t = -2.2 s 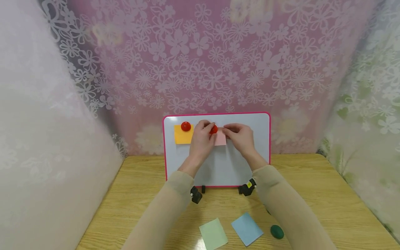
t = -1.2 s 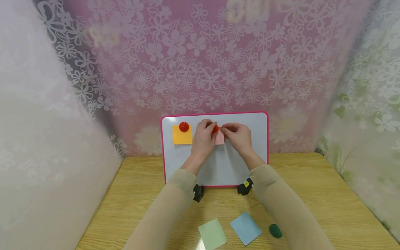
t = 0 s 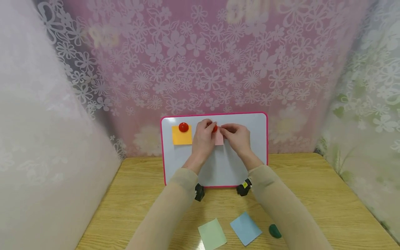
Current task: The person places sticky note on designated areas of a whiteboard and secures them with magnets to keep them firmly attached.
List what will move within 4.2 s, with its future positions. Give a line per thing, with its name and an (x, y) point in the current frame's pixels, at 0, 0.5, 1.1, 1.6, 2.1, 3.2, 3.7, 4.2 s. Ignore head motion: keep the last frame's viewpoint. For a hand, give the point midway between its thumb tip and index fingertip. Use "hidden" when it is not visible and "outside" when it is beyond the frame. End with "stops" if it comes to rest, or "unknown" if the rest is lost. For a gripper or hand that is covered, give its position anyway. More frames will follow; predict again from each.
left hand: (221, 127) (221, 127) (220, 127) (221, 127) (220, 127) (221, 131) (222, 137) (225, 154)
right hand: (225, 127) (225, 128) (225, 128) (226, 127) (228, 127) (230, 131) (235, 136) (240, 145)

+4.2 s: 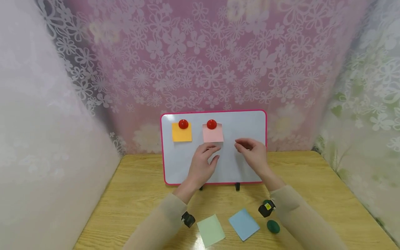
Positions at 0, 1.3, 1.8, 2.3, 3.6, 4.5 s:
left hand: (224, 152) (219, 208) (218, 214) (218, 216) (219, 220) (220, 220)
right hand: (239, 143) (251, 181) (259, 188) (264, 193) (268, 201) (268, 205)

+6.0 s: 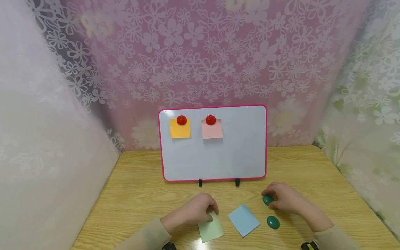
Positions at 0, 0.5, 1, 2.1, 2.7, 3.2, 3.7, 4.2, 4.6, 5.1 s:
light green sticky note: (210, 226) (211, 230) (213, 230) (210, 224) (209, 217) (210, 210) (208, 206) (206, 204) (204, 201) (203, 199)
green round magnet: (268, 200) (268, 200) (268, 200) (268, 200) (268, 200) (267, 200) (264, 198) (260, 198) (257, 197) (255, 195)
left hand: (218, 216) (218, 215) (217, 215) (214, 208) (211, 202) (209, 197) (207, 194) (205, 191) (203, 189) (200, 188)
right hand: (269, 201) (269, 201) (269, 201) (268, 201) (268, 201) (268, 201) (264, 199) (260, 198) (257, 196) (255, 196)

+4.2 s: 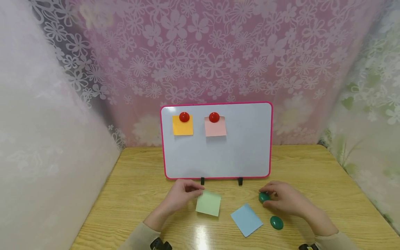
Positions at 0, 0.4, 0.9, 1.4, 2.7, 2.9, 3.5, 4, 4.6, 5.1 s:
light green sticky note: (209, 203) (207, 201) (205, 199) (201, 197) (198, 191) (197, 190) (193, 189) (191, 188) (189, 181) (188, 178)
green round magnet: (264, 198) (261, 197) (258, 196) (255, 196) (245, 193) (243, 193) (236, 193) (229, 195) (218, 187) (212, 182)
left hand: (208, 190) (206, 188) (202, 187) (198, 185) (195, 182) (194, 181) (191, 179) (189, 178) (186, 172) (185, 169)
right hand: (264, 198) (261, 197) (258, 196) (256, 196) (247, 193) (245, 194) (238, 195) (231, 196) (221, 190) (214, 185)

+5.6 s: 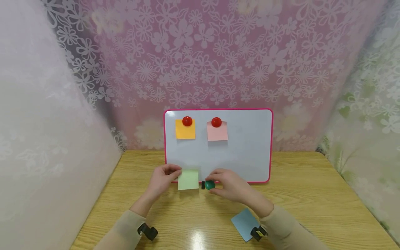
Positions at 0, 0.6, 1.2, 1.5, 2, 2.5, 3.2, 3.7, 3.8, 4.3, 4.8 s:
light green sticky note: (188, 179) (187, 176) (187, 176) (187, 175) (187, 174) stops
green round magnet: (210, 185) (205, 183) (201, 182) (200, 181) (198, 177) (196, 176) (192, 171) (191, 168) (191, 167) (190, 165) (188, 164)
left hand: (186, 170) (185, 168) (185, 167) (185, 166) (185, 165) stops
right hand: (211, 187) (207, 184) (203, 184) (202, 183) (200, 180) (198, 178) (194, 172) (193, 169) (193, 169) (191, 167) (190, 165)

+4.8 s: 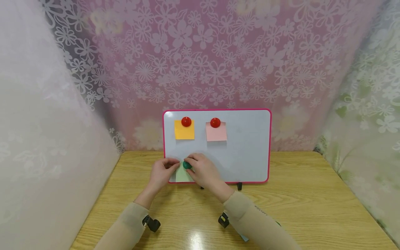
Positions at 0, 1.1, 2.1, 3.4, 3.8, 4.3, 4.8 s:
left hand: (184, 163) (185, 163) (184, 163) (187, 166) (191, 168) (196, 170) (204, 175)
right hand: (189, 165) (189, 165) (190, 164) (200, 166) (204, 167) (214, 171) (226, 177)

